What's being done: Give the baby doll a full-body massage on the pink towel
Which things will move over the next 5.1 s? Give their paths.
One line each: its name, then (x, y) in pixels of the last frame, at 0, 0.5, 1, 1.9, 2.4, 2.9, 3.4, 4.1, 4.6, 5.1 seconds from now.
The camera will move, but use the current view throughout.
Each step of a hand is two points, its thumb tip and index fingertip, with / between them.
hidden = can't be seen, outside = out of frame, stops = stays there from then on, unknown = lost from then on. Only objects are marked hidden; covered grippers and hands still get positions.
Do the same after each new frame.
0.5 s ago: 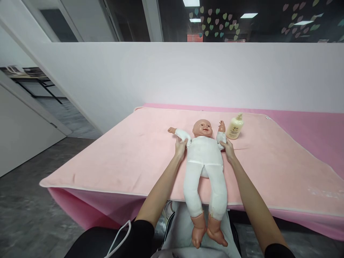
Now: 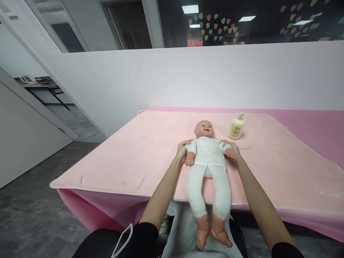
left hand: (192, 146)/(190, 144) (192, 144)/(193, 139) (193, 140)/(193, 139) (194, 140)/(188, 147) (193, 138)/(191, 144) (193, 145)/(192, 141) (191, 142)/(193, 139) (191, 140)/(192, 146) (191, 139)/(191, 139) (194, 146)/(193, 144)

